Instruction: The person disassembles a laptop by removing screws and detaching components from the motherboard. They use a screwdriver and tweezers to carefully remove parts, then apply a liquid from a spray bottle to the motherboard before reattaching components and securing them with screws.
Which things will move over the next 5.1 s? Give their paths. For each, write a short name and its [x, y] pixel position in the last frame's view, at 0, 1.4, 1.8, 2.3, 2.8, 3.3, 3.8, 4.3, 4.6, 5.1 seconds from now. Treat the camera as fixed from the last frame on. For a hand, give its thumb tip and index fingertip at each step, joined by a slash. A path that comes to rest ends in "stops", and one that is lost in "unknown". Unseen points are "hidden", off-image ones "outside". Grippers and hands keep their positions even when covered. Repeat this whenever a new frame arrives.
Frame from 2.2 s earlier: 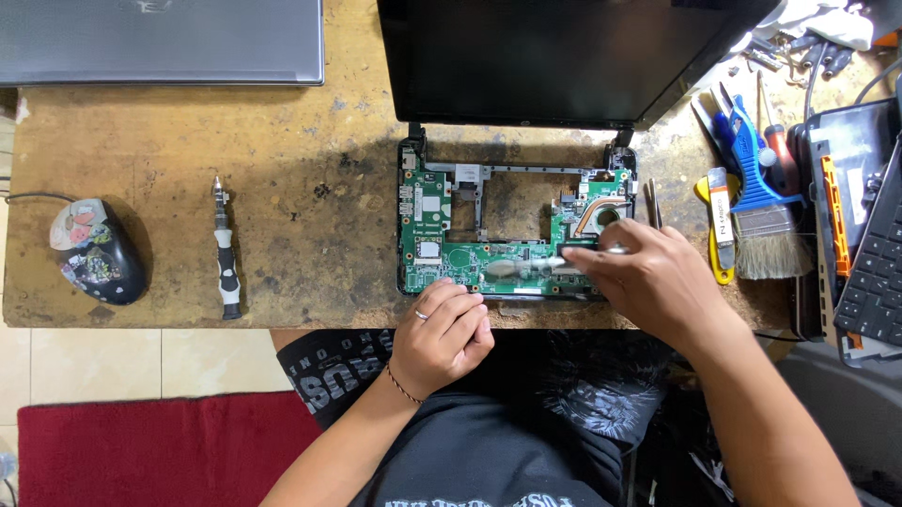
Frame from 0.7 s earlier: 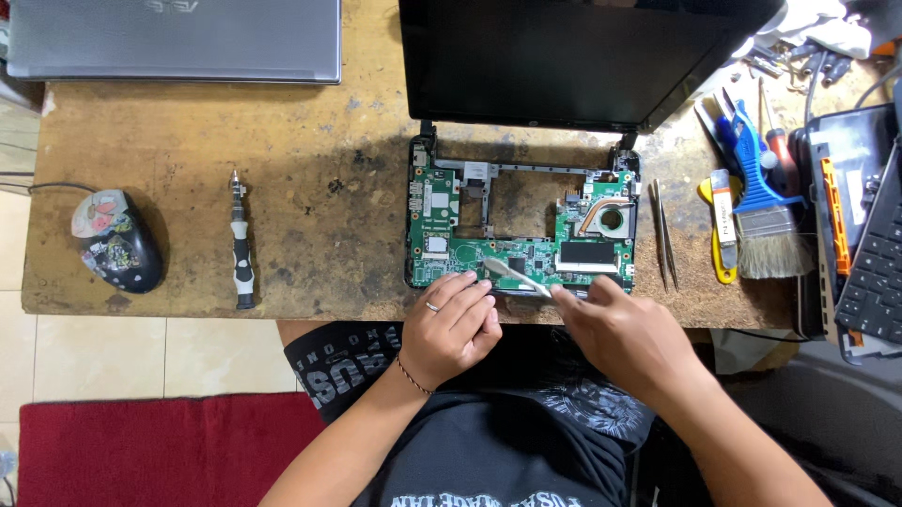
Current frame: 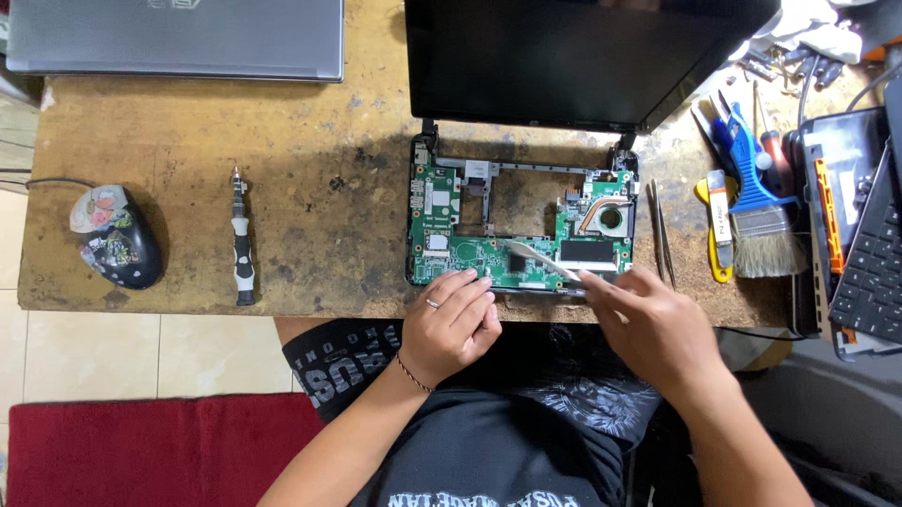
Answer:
white toothbrush: [567, 273] [517, 278] [520, 282] [534, 275] [500, 296] [497, 288] [475, 287] [494, 295] [496, 288] [482, 264]
left hand: [494, 305]/[495, 294] [441, 299]/[443, 288] [439, 298]/[443, 289] [439, 299]/[441, 288] [417, 304]/[423, 295] [419, 287]/[416, 271] [411, 286]/[408, 238] [412, 287]/[409, 238] [413, 287]/[408, 238] [417, 281]/[399, 223]
right hand: [594, 298]/[577, 281] [540, 303]/[525, 284] [546, 309]/[530, 295] [556, 303]/[540, 284] [520, 323]/[507, 294] [519, 311]/[507, 293] [502, 305]/[484, 287] [524, 315]/[507, 303] [525, 308]/[508, 298] [504, 278]/[498, 270]

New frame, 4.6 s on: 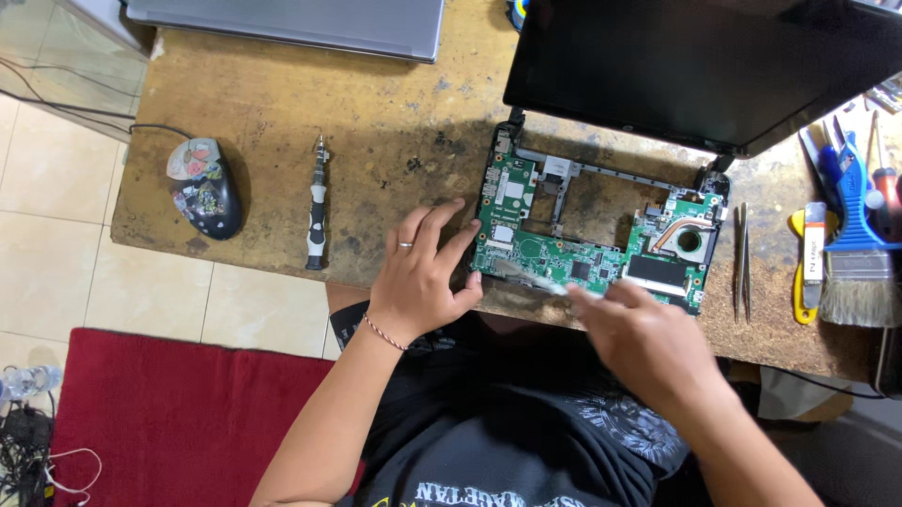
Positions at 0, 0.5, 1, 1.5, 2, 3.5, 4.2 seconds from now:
white toothbrush: [558, 289] [550, 262] [559, 247] [558, 251] [559, 251] [562, 235] [569, 235]
right hand: [586, 314]/[570, 300] [574, 279]/[565, 270] [590, 268]/[579, 262] [587, 274]/[580, 269] [587, 266]/[578, 258] [586, 253]/[581, 248] [594, 246]/[580, 232]

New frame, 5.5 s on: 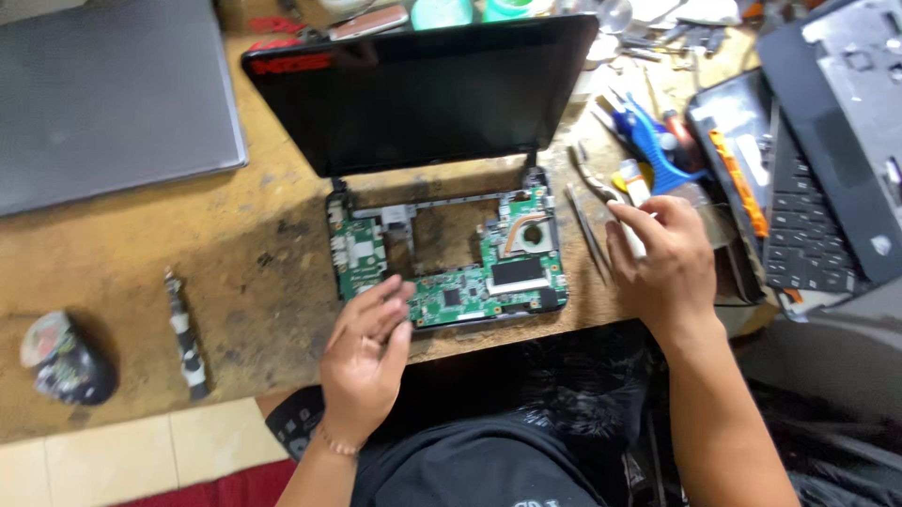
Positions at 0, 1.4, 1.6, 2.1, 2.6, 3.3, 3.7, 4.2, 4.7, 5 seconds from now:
left hand: [404, 328]/[403, 305] [400, 328]/[356, 270] [408, 335]/[368, 272] [415, 326]/[388, 279] [447, 319]/[436, 279] [447, 319]/[432, 281] [447, 319]/[432, 281] [460, 322]/[450, 279] [505, 322]/[510, 281] [508, 323]/[510, 282]
right hand: [613, 221]/[613, 205] [538, 268]/[539, 230] [539, 258]/[531, 228] [559, 243]/[541, 223] [530, 293]/[509, 265] [517, 285]/[515, 250] [525, 278]/[529, 256] [603, 247]/[610, 232] [586, 235]/[594, 226] [586, 231]/[594, 222]

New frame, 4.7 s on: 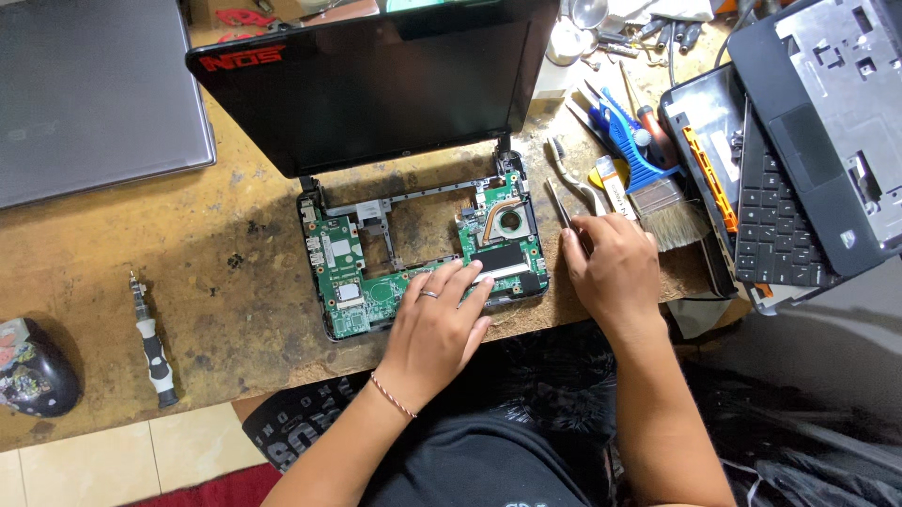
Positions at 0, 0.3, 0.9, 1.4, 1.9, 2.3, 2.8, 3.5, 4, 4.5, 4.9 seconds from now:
green laptop motherboard: [417, 279] [417, 279] [417, 279] [417, 279] [417, 279] [417, 279] [417, 279] [414, 293] [428, 287] [558, 269] [481, 289]
left hand: [484, 323]/[488, 281] [487, 324]/[488, 282] [393, 319]/[390, 317] [291, 329]/[283, 319] [147, 344]/[130, 332] [146, 340]/[133, 330] [253, 305]/[242, 293] [313, 290]/[310, 254] stops
right hand: [565, 233]/[573, 224] [565, 230]/[572, 220] [525, 226]/[523, 214] [518, 254]/[525, 243] [513, 259]/[513, 253] [490, 263]/[488, 256] [433, 306]/[415, 274] [408, 325]/[403, 277] [412, 337]/[397, 264] [569, 240]/[581, 229] [505, 292]/[510, 262]

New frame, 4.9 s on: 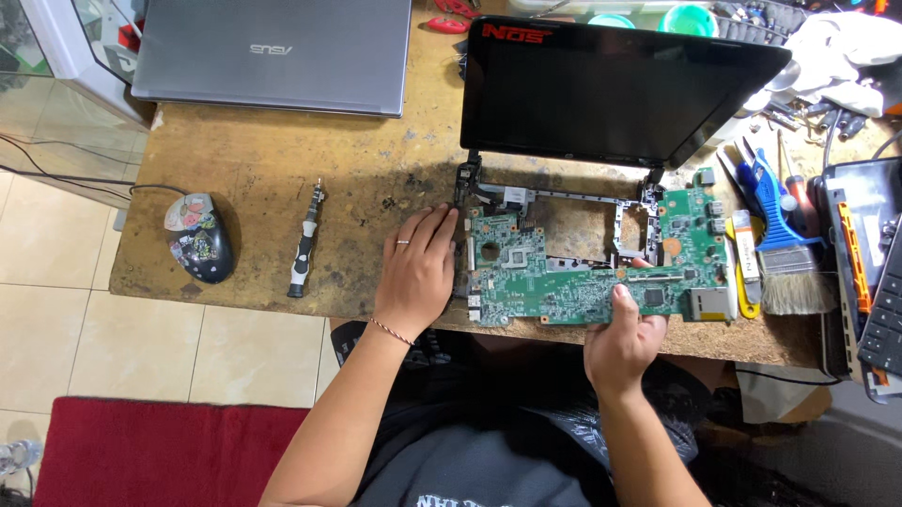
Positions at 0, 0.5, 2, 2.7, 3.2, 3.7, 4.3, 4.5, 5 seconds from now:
green laptop motherboard: [592, 292] [575, 282] [572, 277] [570, 266] [564, 266] [564, 270] [557, 271] stops
left hand: [450, 245]/[455, 213] [453, 239]/[458, 218] [465, 172]/[468, 166] [459, 178]/[465, 171] [444, 259]/[450, 242] [448, 270]/[447, 241] [450, 275]/[444, 248] [447, 271]/[440, 245] [454, 277]/[447, 244]
right hand: [621, 299]/[633, 273] [597, 285]/[605, 264] [593, 279]/[577, 300] [583, 283]/[579, 271] [579, 279]/[557, 303] [576, 287]/[569, 310] [607, 311]/[584, 304] [614, 324]/[595, 318] [602, 269]/[631, 240]

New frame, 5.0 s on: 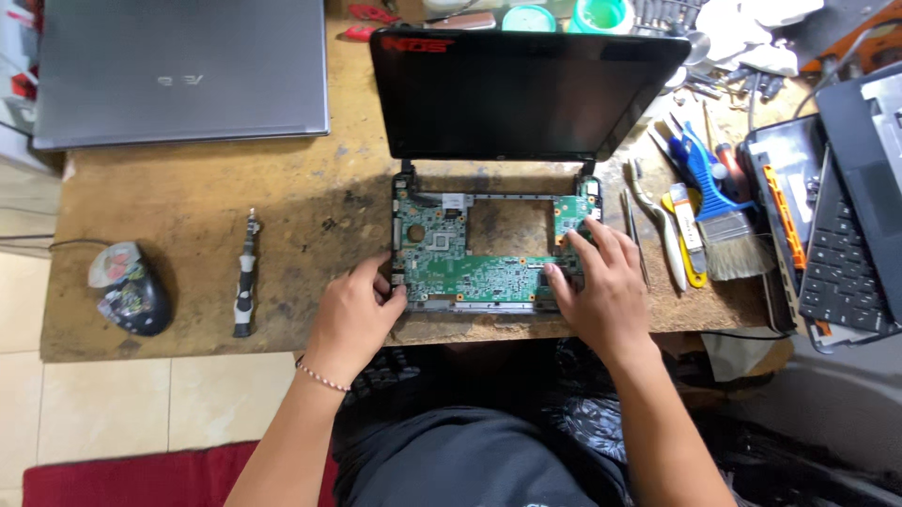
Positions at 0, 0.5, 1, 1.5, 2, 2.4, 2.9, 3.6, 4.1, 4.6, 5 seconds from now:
display cable with white label: [454, 201] [454, 201] [452, 209] [435, 209] [433, 208] [432, 208] [434, 207] [434, 208] [432, 205] stops
left hand: [402, 294]/[392, 261] [429, 273]/[419, 242] [436, 246]/[432, 242] [407, 233]/[411, 215] [410, 238]/[417, 220] [409, 239]/[418, 220] [419, 238]/[421, 215] [420, 238]/[422, 214] [415, 235]/[421, 213] [411, 233]/[416, 219] [412, 234]/[413, 221]
right hand: [548, 265]/[571, 232] [558, 265]/[577, 231] [462, 233]/[457, 206] [445, 212]/[442, 212] [439, 223]/[440, 217] [442, 219]/[443, 215] [450, 223]/[443, 211] [451, 214]/[446, 209] [444, 202]/[443, 195] [444, 209]/[441, 203] [430, 207]/[423, 194]

